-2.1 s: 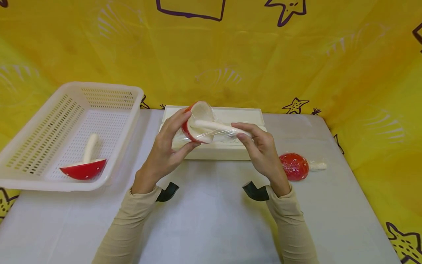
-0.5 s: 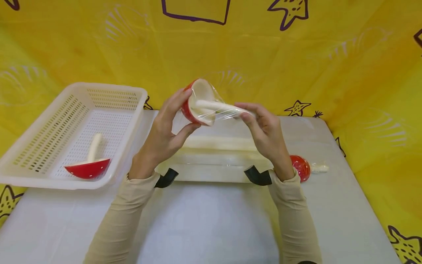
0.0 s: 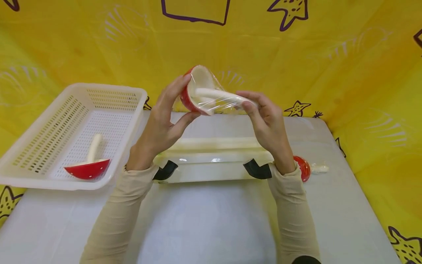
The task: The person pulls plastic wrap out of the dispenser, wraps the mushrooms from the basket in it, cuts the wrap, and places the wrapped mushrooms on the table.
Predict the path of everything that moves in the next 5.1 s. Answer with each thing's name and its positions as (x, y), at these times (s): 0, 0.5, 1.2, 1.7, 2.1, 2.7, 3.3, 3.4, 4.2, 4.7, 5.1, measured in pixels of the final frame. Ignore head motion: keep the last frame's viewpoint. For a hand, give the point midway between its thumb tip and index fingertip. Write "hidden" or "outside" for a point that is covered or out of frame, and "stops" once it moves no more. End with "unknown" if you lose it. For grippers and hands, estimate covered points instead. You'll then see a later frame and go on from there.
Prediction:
red-capped toy mushroom: (204, 92) (200, 90) (201, 140) (205, 175) (207, 206) (207, 210) (208, 210) (207, 211) (204, 211) (199, 214) (199, 214)
white plastic wrap dispenser: (214, 160) (211, 156) (218, 159) (212, 151) (213, 165) stops
green slide cutter: hidden (157, 150) (156, 153) (155, 155) (155, 185) stops
clear plastic wrap: (219, 117) (217, 113) (220, 150) (221, 171) (223, 199) (224, 202) (224, 201) (223, 201) (182, 213) stops
left hand: (193, 97) (191, 91) (187, 129) (188, 169) (195, 199) (197, 211) (193, 213) (192, 211) (159, 185) (158, 177) (158, 177)
right hand: (238, 99) (237, 94) (238, 137) (236, 171) (235, 200) (229, 212) (228, 209) (228, 209) (229, 210) (195, 190) (167, 186)

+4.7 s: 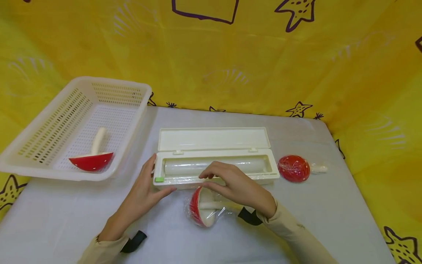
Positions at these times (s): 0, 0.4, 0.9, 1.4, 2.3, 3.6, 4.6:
green slide cutter: (160, 180) (160, 180) (159, 179) (161, 180) (182, 179) (212, 177) (246, 176)
right hand: (198, 185) (171, 180) (155, 183) (158, 182) (180, 182) (211, 180) (246, 179)

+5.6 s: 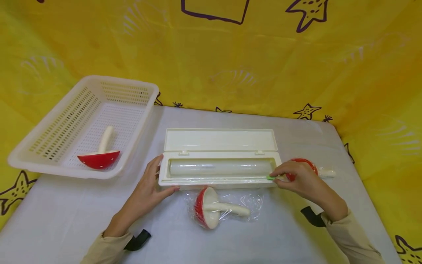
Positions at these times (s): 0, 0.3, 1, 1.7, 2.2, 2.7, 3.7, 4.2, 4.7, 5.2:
red-capped toy mushroom: (212, 208) (212, 208) (212, 208) (212, 208) (212, 208) (212, 208) (215, 210) (215, 210) (220, 209) (233, 206)
green slide cutter: (271, 177) (272, 177) (273, 178) (281, 178) stops
clear plastic wrap: (230, 198) (230, 198) (230, 198) (230, 198) (232, 195) (229, 200) (222, 170) stops
left hand: (168, 173) (168, 173) (168, 172) (168, 173) (174, 189) (178, 201) (197, 218) (204, 214) (208, 210) (214, 206)
right hand: (272, 181) (274, 181) (276, 181) (281, 181) (267, 187) (261, 207) (230, 231) (227, 216) (232, 212) (242, 211)

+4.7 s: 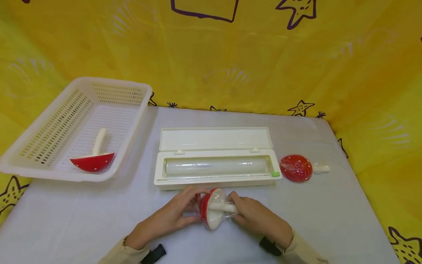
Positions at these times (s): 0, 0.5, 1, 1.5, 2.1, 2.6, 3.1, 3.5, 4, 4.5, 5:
red-capped toy mushroom: (216, 208) (229, 204) (272, 199) (292, 188) (304, 186) stops
white plastic wrap dispenser: (217, 162) (217, 162) (217, 162) (217, 162) (217, 162) (216, 161) (215, 148) (212, 132) (212, 127) stops
clear plastic wrap: (217, 169) (217, 169) (217, 169) (217, 169) (217, 169) (217, 169) (217, 169) (217, 169) (217, 169) (210, 129) (210, 128)
left hand: (204, 209) (210, 205) (182, 190) (169, 182) (170, 183) (168, 178) (167, 163) (168, 145) (171, 138) (170, 130) (169, 124)
right hand: (228, 211) (238, 209) (283, 202) (308, 188) (254, 178) (254, 177) (250, 166) (244, 148) (243, 140) (242, 137) (245, 131)

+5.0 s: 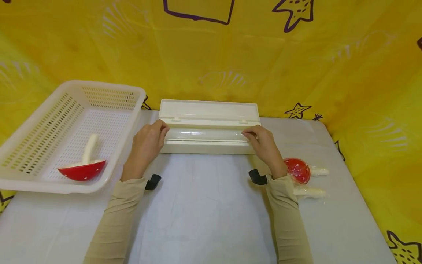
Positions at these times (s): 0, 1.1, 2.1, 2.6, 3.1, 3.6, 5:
green slide cutter: (274, 178) (274, 178) (274, 178) (268, 161) (262, 145) (256, 128) (260, 122)
clear plastic wrap: (206, 133) (208, 133) (209, 131) (209, 128) (210, 125) (210, 121) (210, 106)
left hand: (163, 129) (163, 131) (163, 125) (161, 123) (161, 122) (161, 117) (160, 90)
right hand: (242, 134) (247, 132) (251, 130) (253, 127) (255, 126) (254, 120) (255, 99)

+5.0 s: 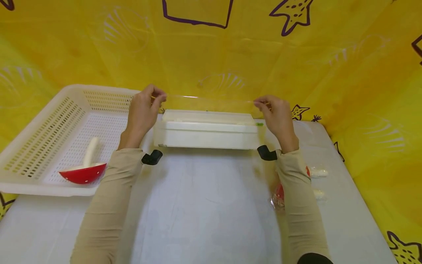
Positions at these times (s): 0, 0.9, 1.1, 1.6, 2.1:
clear plastic wrap: (209, 108) (210, 100) (210, 99) (210, 95) (211, 91)
left hand: (160, 93) (161, 83) (161, 81) (157, 71) (152, 61)
right hand: (254, 101) (255, 91) (256, 89) (261, 79) (266, 69)

